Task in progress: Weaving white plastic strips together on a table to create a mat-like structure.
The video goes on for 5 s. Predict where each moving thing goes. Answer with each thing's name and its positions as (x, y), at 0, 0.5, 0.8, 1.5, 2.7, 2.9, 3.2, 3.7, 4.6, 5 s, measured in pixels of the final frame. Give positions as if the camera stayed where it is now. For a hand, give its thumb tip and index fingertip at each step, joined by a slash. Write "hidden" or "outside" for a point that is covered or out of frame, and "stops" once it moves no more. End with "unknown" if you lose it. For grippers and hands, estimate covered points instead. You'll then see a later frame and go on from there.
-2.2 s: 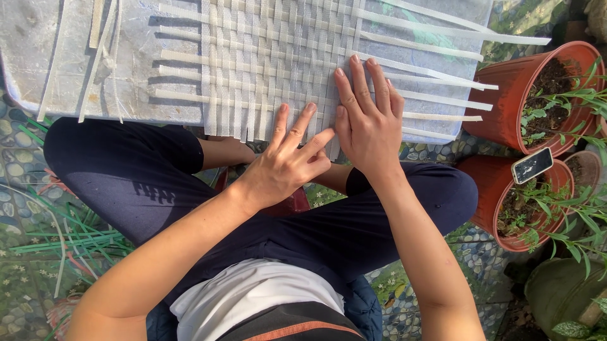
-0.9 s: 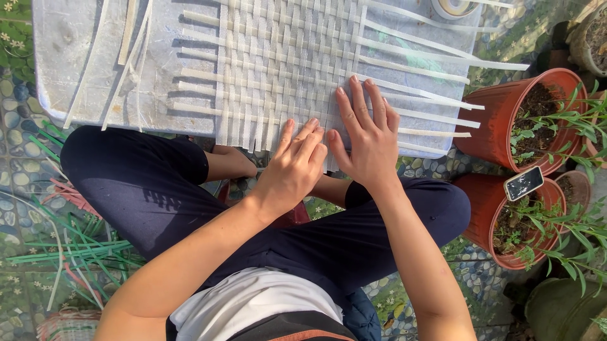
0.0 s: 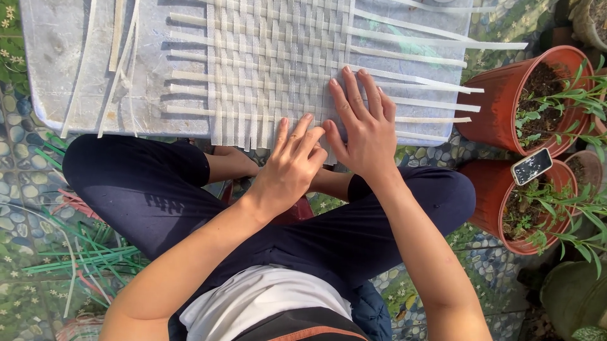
left hand: (314, 153)/(314, 154) (311, 151)/(312, 162) (312, 157)/(318, 158) (323, 163)/(320, 156) (311, 150)/(315, 141) (312, 149)/(315, 139) (311, 149)/(314, 141) (307, 147)/(310, 138) (312, 151)/(313, 151) (317, 154)/(315, 158)

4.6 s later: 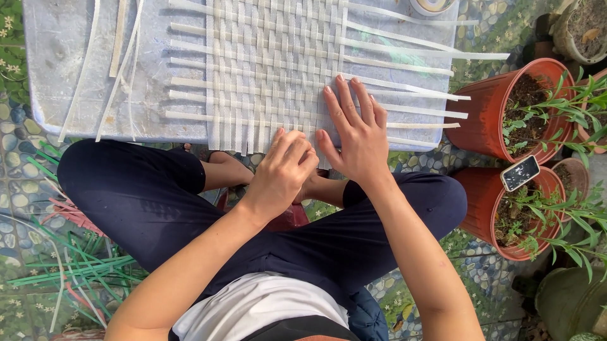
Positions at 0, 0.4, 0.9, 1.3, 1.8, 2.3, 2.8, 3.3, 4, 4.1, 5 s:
left hand: (308, 157)/(310, 157) (313, 160)/(311, 164) (314, 165)/(312, 168) (309, 190)/(310, 187) (313, 166)/(313, 168) (313, 171)/(317, 178) (319, 171)/(320, 179) (319, 171)/(318, 175) (308, 161)/(306, 169) stops
right hand: (318, 130)/(325, 89) (319, 130)/(325, 89) (318, 130)/(324, 89) (315, 131)/(321, 90) (317, 131)/(324, 90) (323, 138)/(329, 97) (324, 139)/(331, 97) (322, 137)/(328, 96) (318, 119)/(327, 90) (319, 113)/(326, 77) (319, 110)/(322, 75)

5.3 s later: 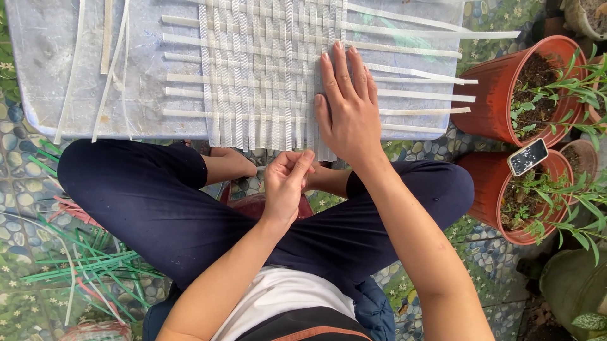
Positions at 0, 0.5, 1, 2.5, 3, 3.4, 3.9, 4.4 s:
right hand: (319, 95)/(322, 57) (319, 95)/(322, 57) (318, 95)/(322, 57) (318, 96)/(322, 57) (317, 96)/(321, 59) (317, 96)/(321, 58) (318, 97)/(321, 60) (337, 151)/(332, 149)

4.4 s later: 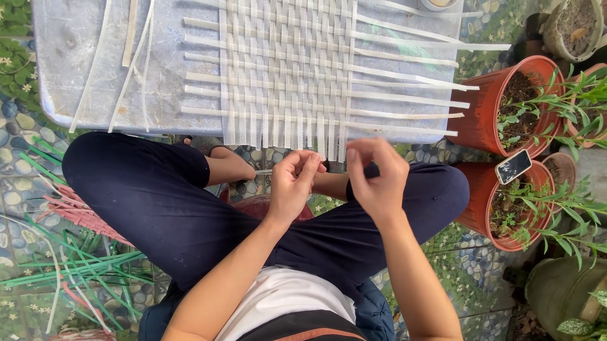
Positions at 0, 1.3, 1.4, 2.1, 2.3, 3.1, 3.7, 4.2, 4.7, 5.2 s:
right hand: (350, 147)/(345, 144) (334, 160)/(334, 164) (335, 159)/(335, 163) (355, 152)/(353, 154) (333, 152)/(333, 146) (357, 127)/(357, 124) (394, 141)/(387, 154) (344, 134)/(345, 121) (330, 120)/(330, 121) (348, 110)/(346, 109)

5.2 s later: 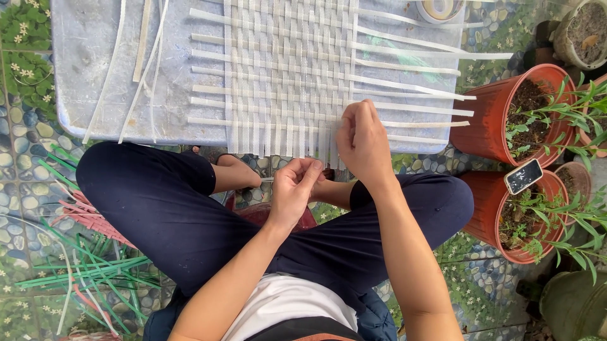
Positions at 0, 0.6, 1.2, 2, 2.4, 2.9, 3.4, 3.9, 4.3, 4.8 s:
woven white plastic strip mat: (290, 58) (291, 58) (291, 57) (291, 55) (290, 55) (290, 39) (291, 37) (291, 38) (284, 35) (286, 36)
left hand: (320, 162)/(324, 167) (318, 162)/(323, 167) (319, 161)/(323, 167) (316, 166)/(321, 183) (322, 129)/(322, 125) (324, 113)/(322, 117) (324, 108)/(322, 113) (324, 119)/(317, 119) (318, 122)/(317, 118) (318, 125)/(320, 123)
right hand: (349, 123)/(347, 122) (331, 125)/(325, 121) (334, 120)/(335, 122) (335, 118)/(336, 119) (336, 120)/(341, 124) (331, 117)/(334, 118) (330, 115)/(333, 117) (329, 117)/(333, 119) stops

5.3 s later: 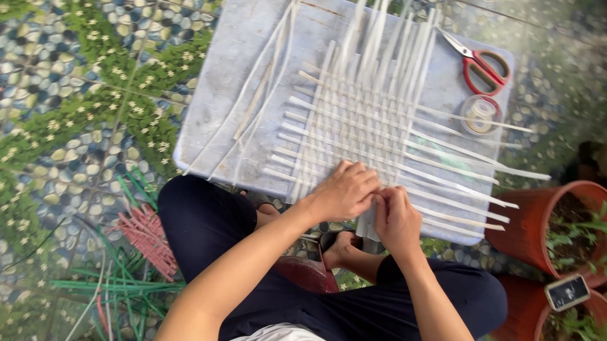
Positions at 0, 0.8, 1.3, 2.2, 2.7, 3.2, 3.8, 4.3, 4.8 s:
left hand: (371, 198)/(371, 196) (372, 190)/(373, 192) (377, 190)/(376, 192) (378, 189)/(378, 192) (379, 189)/(378, 192) (380, 190)/(379, 189) (374, 183)/(378, 183) (373, 176)/(379, 179) (349, 221)/(358, 209)
right hand: (378, 196)/(382, 198) (381, 193)/(384, 195) (382, 194)/(384, 196) (379, 194)/(381, 195) (378, 194)/(380, 196) (381, 194)/(382, 197) (406, 227)/(394, 238) (386, 258)/(389, 247) (366, 208)/(375, 178)

